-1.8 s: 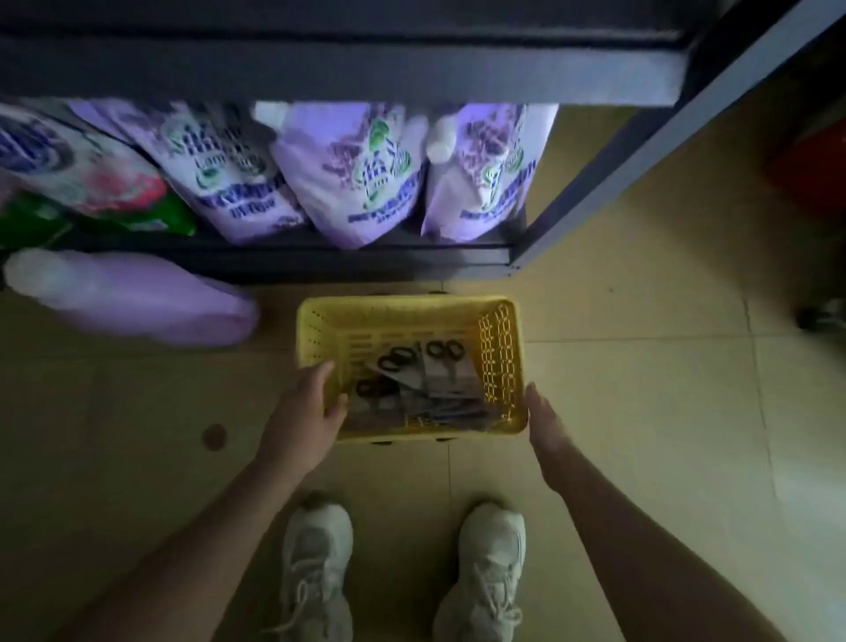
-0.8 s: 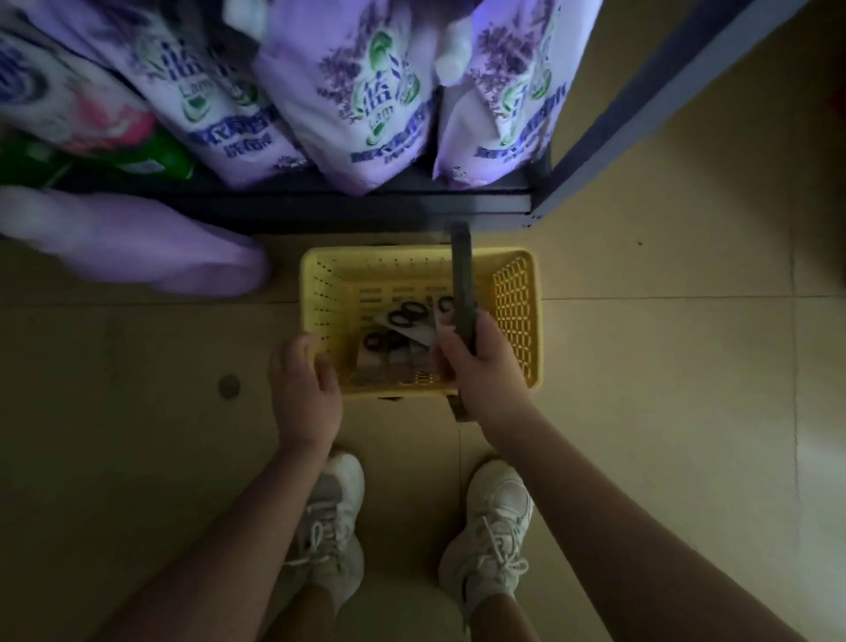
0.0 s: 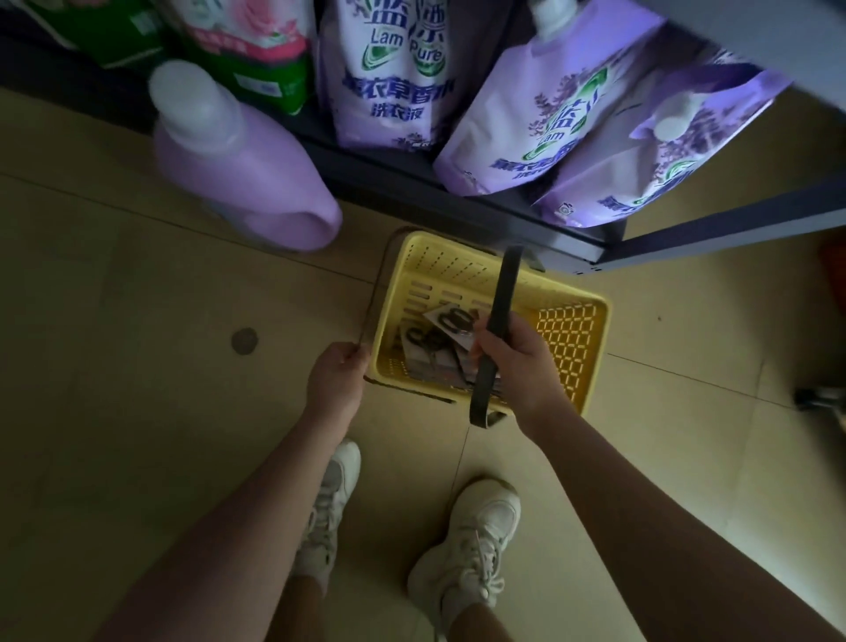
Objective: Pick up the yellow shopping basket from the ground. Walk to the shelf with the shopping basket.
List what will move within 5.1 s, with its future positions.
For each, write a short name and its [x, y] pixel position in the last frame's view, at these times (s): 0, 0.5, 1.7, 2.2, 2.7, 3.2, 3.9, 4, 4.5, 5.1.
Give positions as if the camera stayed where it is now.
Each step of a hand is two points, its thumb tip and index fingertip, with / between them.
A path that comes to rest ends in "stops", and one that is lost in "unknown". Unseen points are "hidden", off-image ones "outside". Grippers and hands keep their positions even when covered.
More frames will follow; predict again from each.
left hand: [364, 344]/[373, 359] [511, 410]/[520, 400] unknown
right hand: [481, 330]/[474, 326] [528, 328]/[520, 324] unknown

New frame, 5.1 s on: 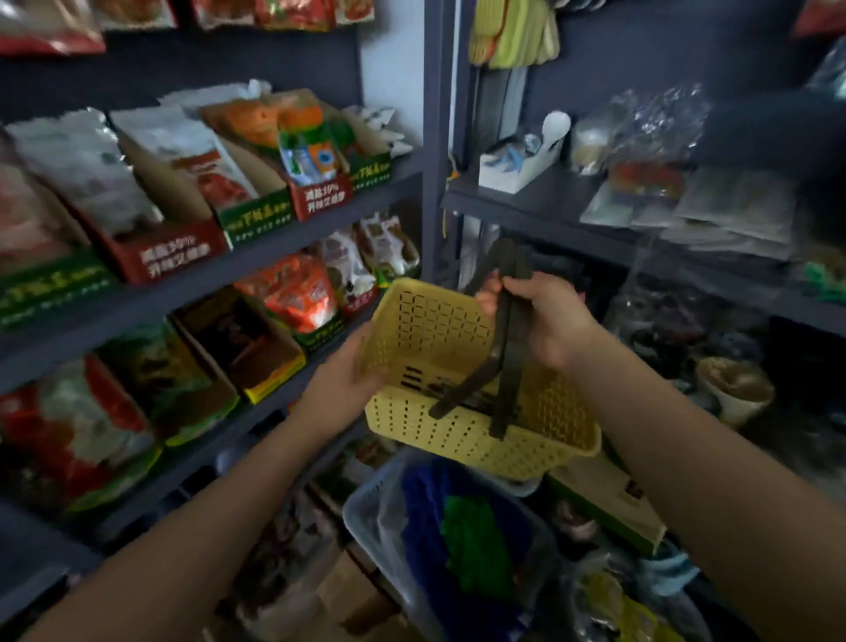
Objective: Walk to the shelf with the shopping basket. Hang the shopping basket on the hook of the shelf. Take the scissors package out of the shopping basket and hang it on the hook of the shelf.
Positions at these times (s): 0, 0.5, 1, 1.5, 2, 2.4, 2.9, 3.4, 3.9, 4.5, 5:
yellow shopping basket: [476, 381] [498, 214] [630, 161] [636, 153] [638, 157] [642, 160] [644, 159] [654, 167] [637, 162] [631, 175] [631, 175]
scissors package: hidden hidden hidden hidden hidden hidden hidden [630, 171] outside outside outside
left hand: [393, 360]/[378, 319] [381, 173]/[344, 176] [541, 107]/[505, 117] [563, 95]/[499, 32] [548, 161]/[555, 136] [550, 166]/[544, 141] [557, 152]/[553, 126] [536, 220]/[536, 187] [600, 89]/[601, 78] outside outside
right hand: [499, 280]/[490, 274] outside outside/[839, 52] [600, 90]/[617, 62] [606, 113]/[595, 136] [642, 164]/[653, 169] [659, 126]/[656, 137] [669, 180]/[670, 186] outside outside outside

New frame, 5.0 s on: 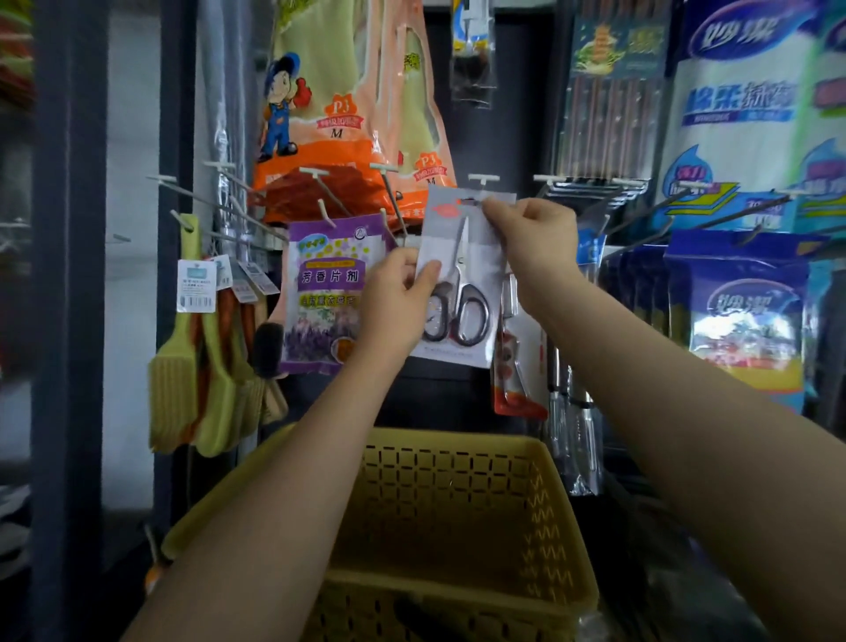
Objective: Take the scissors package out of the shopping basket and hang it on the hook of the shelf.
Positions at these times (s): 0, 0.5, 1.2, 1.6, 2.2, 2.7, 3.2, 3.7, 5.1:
scissors package: [460, 275] [465, 299] [467, 303] [463, 310] [463, 310] [463, 310] [463, 310] [463, 310] hidden
scissors package: hidden hidden hidden hidden hidden [406, 634] [425, 565] [457, 427] [465, 280]
left hand: [435, 258]/[436, 260] [470, 324]/[445, 277] [439, 306]/[440, 294] [433, 341]/[432, 337] [395, 560]/[395, 551] outside/[413, 582] [373, 562]/[384, 525] [399, 457]/[410, 425] [465, 303]/[430, 251]
right hand: [481, 202]/[506, 228] [491, 228]/[516, 256] [484, 300]/[486, 300] [437, 450]/[434, 437] outside outside/[411, 640] [435, 521]/[445, 524] [506, 382]/[485, 403] [485, 206]/[487, 215]

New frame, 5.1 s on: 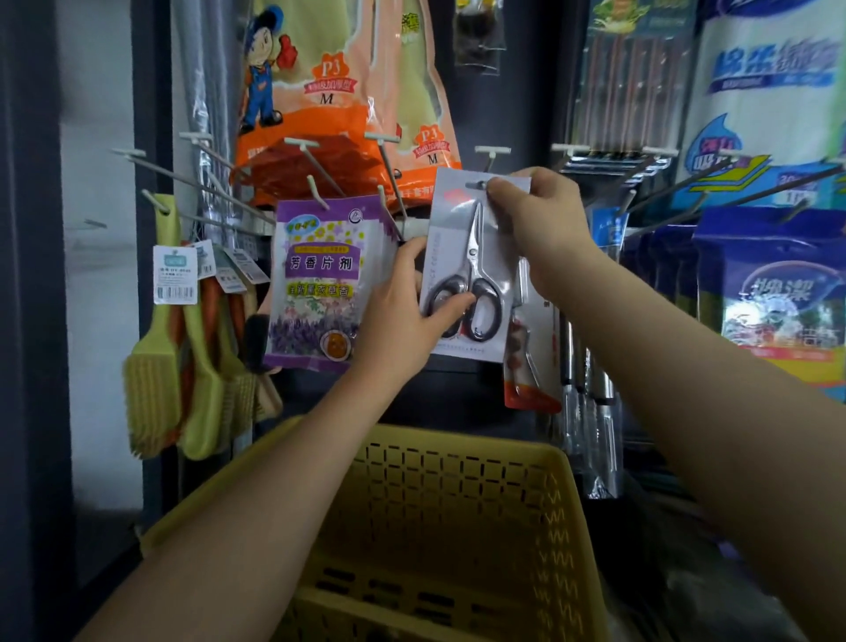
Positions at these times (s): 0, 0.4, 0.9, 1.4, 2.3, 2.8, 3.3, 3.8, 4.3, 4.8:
yellow shopping basket: [410, 543] [410, 543] [410, 543] [410, 543] [410, 543] [404, 548] [399, 564] stops
scissors package: [472, 265] [480, 270] [478, 275] [470, 282] [467, 289] stops
scissors package: hidden hidden hidden hidden hidden hidden hidden [430, 557] [502, 402] [504, 284]
left hand: [472, 291]/[433, 233] [478, 291]/[449, 235] [462, 317]/[458, 293] [449, 331]/[442, 305] [453, 354]/[457, 362] [362, 625]/[352, 630] outside [353, 561]/[339, 507] [530, 459]/[494, 358] [472, 328]/[465, 291]
right hand: [495, 181]/[497, 192] [496, 183]/[497, 188] [494, 184]/[490, 180] [492, 224]/[490, 205] [489, 477]/[494, 446] [538, 464]/[502, 429] outside [490, 479]/[485, 500] [551, 369]/[532, 379] [560, 246]/[529, 258]

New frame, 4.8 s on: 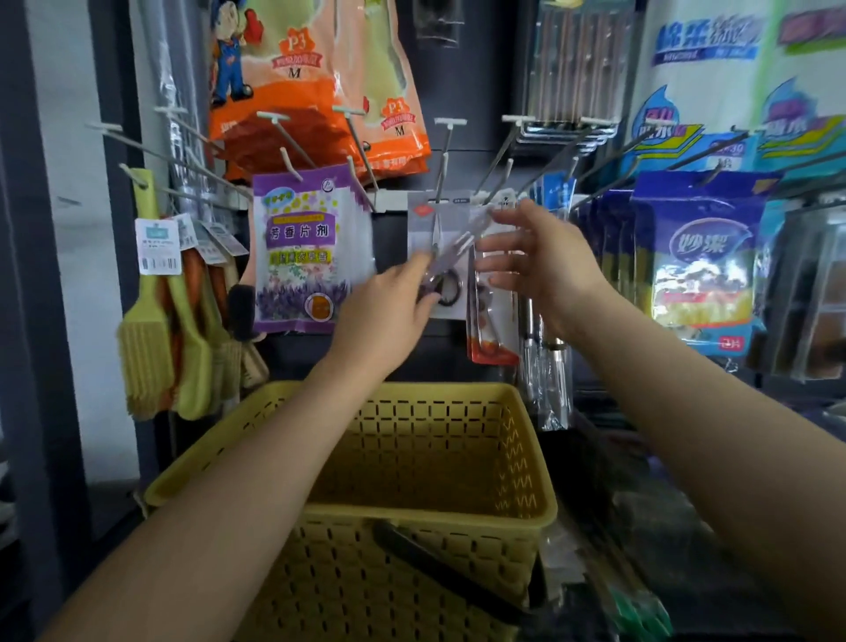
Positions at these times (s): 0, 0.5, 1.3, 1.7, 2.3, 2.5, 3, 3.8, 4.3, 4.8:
scissors package: [463, 244] [428, 245] [440, 247] [438, 249] [438, 253] [438, 253] [438, 253] [438, 253] [438, 253] hidden
scissors package: hidden hidden hidden hidden hidden hidden outside [452, 462] [448, 323] [441, 242]
left hand: [438, 285]/[431, 253] [430, 252]/[417, 229] [436, 311]/[410, 230] [421, 310]/[407, 245] [420, 326]/[421, 314] [429, 354]/[435, 345] outside [383, 556]/[410, 480] [458, 291]/[423, 260] [416, 244]/[421, 249]
right hand: [511, 209]/[486, 222] [454, 183]/[456, 183] [457, 176]/[461, 184] [458, 251]/[468, 261] [431, 411]/[429, 393] [445, 613]/[445, 546] outside/[358, 620] [471, 410]/[479, 410] [498, 275]/[500, 282] [460, 162]/[457, 169]

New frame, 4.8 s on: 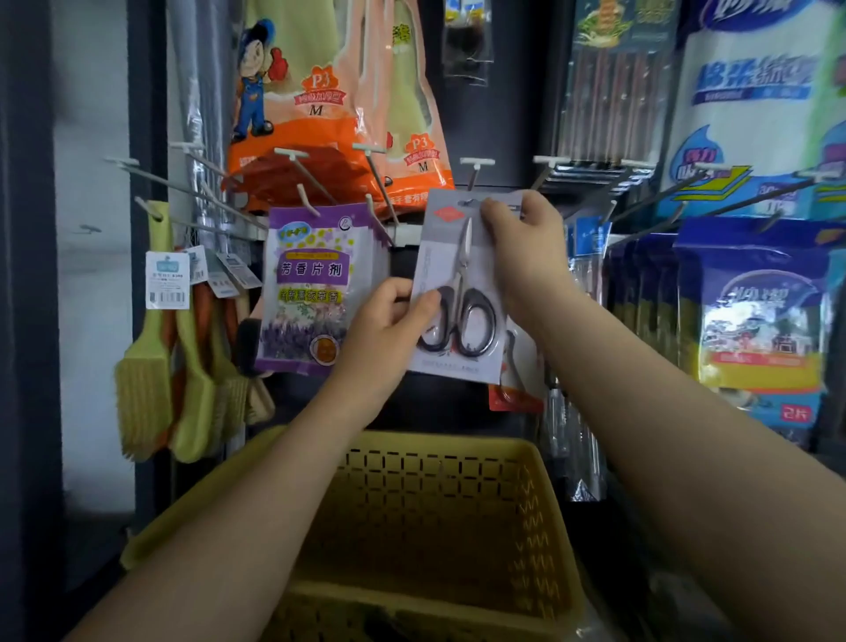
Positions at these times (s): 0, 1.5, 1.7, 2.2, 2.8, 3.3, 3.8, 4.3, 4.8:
yellow shopping basket: [390, 545] [390, 545] [390, 545] [390, 545] [378, 567] [384, 563] [380, 569] stops
scissors package: [463, 286] [446, 294] [453, 298] [453, 298] [453, 298] [453, 298] [453, 298] [453, 298] hidden
scissors package: hidden hidden hidden hidden hidden [418, 574] [466, 459] [458, 372] [455, 310]
left hand: [435, 288]/[441, 293] [421, 358]/[420, 343] [422, 367]/[423, 374] [389, 495]/[386, 502] outside outside [464, 440]/[466, 414] [473, 425]/[449, 387] [433, 304]/[424, 320]
right hand: [486, 201]/[483, 209] [482, 304]/[466, 268] [468, 381]/[455, 346] [467, 539]/[460, 531] outside [467, 532]/[476, 549] [495, 432]/[484, 417] [505, 332]/[484, 348] [484, 241]/[505, 270]

